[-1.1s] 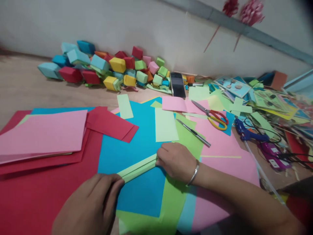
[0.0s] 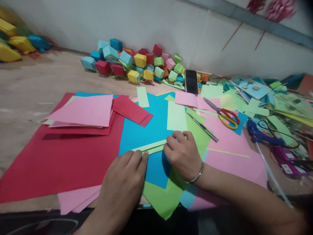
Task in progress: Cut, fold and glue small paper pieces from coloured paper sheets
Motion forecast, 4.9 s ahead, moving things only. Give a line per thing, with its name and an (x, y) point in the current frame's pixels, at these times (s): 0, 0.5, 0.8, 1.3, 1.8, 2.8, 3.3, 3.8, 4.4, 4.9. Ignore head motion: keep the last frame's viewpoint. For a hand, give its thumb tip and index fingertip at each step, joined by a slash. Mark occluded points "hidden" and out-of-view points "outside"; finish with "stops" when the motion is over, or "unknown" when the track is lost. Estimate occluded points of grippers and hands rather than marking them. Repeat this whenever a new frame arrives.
light green folded paper strip: (151, 148) (152, 146) (153, 146) (152, 147) (157, 145) (155, 140) (154, 141) (153, 142) (156, 145) (150, 150)
left hand: (140, 163)/(148, 155) (148, 163)/(151, 149) (147, 163)/(150, 149) (133, 169)/(131, 158) (145, 150)/(146, 149) (144, 141)/(144, 143) (143, 141)/(144, 142) (143, 143)/(144, 142) (148, 147)/(147, 151) (136, 156)/(139, 154)
right hand: (165, 144)/(168, 152) (161, 154)/(162, 155) (173, 153)/(173, 159) (174, 153)/(174, 159) (170, 147)/(171, 153) (163, 135)/(163, 132) (162, 137)/(163, 137) (163, 140)/(163, 139) (159, 143)/(159, 142) (162, 142)/(164, 146)

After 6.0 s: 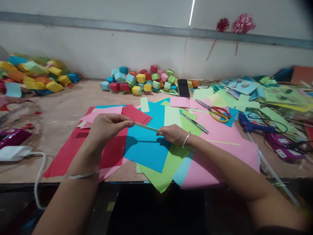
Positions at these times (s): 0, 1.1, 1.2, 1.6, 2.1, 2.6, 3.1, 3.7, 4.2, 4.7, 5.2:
light green folded paper strip: (146, 127) (151, 116) (149, 114) (147, 116) (148, 116) (149, 116) (150, 113) (151, 113) (154, 114) stops
left hand: (134, 122)/(132, 123) (148, 112)/(150, 120) (153, 116)/(153, 119) (156, 124)/(154, 122) (158, 130)/(156, 120) (158, 132)/(158, 122) (161, 133)/(158, 126) (159, 135)/(157, 127) (163, 135)/(160, 128) (162, 133)/(156, 126) (160, 130)/(158, 127)
right hand: (160, 133)/(158, 137) (165, 120)/(165, 122) (162, 123)/(161, 123) (159, 129)/(160, 129) (158, 130)/(156, 129) (158, 130)/(156, 130) (160, 130)/(159, 130) (157, 132)/(162, 127) (159, 130)/(163, 124) (157, 131)/(162, 130) (155, 129)/(159, 126)

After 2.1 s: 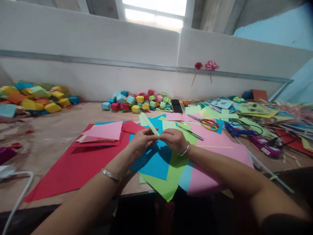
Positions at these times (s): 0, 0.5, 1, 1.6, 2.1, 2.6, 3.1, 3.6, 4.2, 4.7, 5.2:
light green folded paper strip: (151, 126) (151, 125) (153, 122) (153, 122) (156, 123) (157, 121) (158, 123) (159, 122) (164, 121) (167, 123) (161, 122)
left hand: (160, 137)/(157, 129) (160, 139)/(159, 130) (163, 139)/(159, 134) stops
right hand: (160, 138)/(158, 138) (159, 138)/(157, 139) (161, 138)/(161, 138) (159, 139)/(163, 134) (160, 137)/(164, 132) (159, 138)/(163, 137) (158, 136)/(161, 134) (159, 136)/(162, 135) (160, 136)/(164, 135) (161, 139)/(165, 134) (160, 138)/(161, 132)

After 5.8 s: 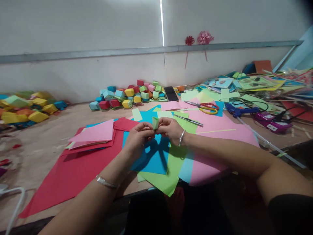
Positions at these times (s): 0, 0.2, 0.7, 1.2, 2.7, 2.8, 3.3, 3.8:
light green folded paper strip: (155, 124) (156, 130) (158, 148) (158, 145) (154, 115) (154, 114) (151, 116) (152, 116)
left hand: (156, 133)/(152, 129) (155, 134)/(151, 129) (159, 131)/(153, 129) (158, 128)/(154, 126) (157, 126)/(153, 125) (157, 128)/(154, 125) (157, 129)/(154, 128) (158, 130)/(155, 131)
right hand: (157, 131)/(157, 127) (156, 131)/(157, 129) (159, 130)/(157, 129) (157, 129)/(157, 127) (150, 126)/(157, 125) (150, 126)/(158, 125) (151, 129)/(160, 126) (153, 130)/(157, 126)

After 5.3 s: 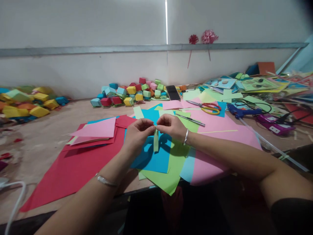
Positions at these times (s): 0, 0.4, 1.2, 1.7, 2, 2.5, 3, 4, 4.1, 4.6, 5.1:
light green folded paper strip: (156, 140) (154, 142) (153, 141) (154, 143) (156, 140) (157, 126) (157, 118) (156, 120) (156, 119) (156, 127) (158, 135)
right hand: (154, 128)/(158, 125) (156, 129)/(159, 130) (156, 126)/(158, 129) (158, 128)/(159, 129) (158, 125)/(158, 128) (157, 126)/(157, 129) (154, 126)/(159, 124) (152, 129)/(159, 127) (152, 129)/(158, 127) (156, 130)/(158, 127) (161, 129)/(158, 129)

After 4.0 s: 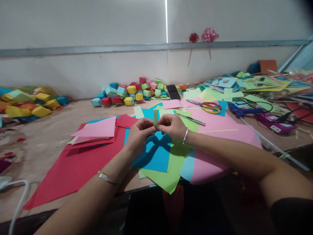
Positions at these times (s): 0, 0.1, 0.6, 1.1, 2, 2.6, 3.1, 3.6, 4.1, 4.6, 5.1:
light green folded paper strip: (156, 119) (156, 118) (156, 127) (158, 134) (158, 138) (158, 123) (160, 121) (160, 122) (160, 122) (156, 126) (157, 131)
right hand: (152, 128)/(159, 127) (152, 128)/(159, 126) (156, 129)/(158, 126) (162, 128)/(158, 128) (160, 127)/(159, 128) (156, 125)/(159, 126) (157, 127)/(162, 125) (155, 126)/(160, 126) (157, 128)/(158, 120) (158, 128)/(155, 127) (162, 127)/(157, 132)

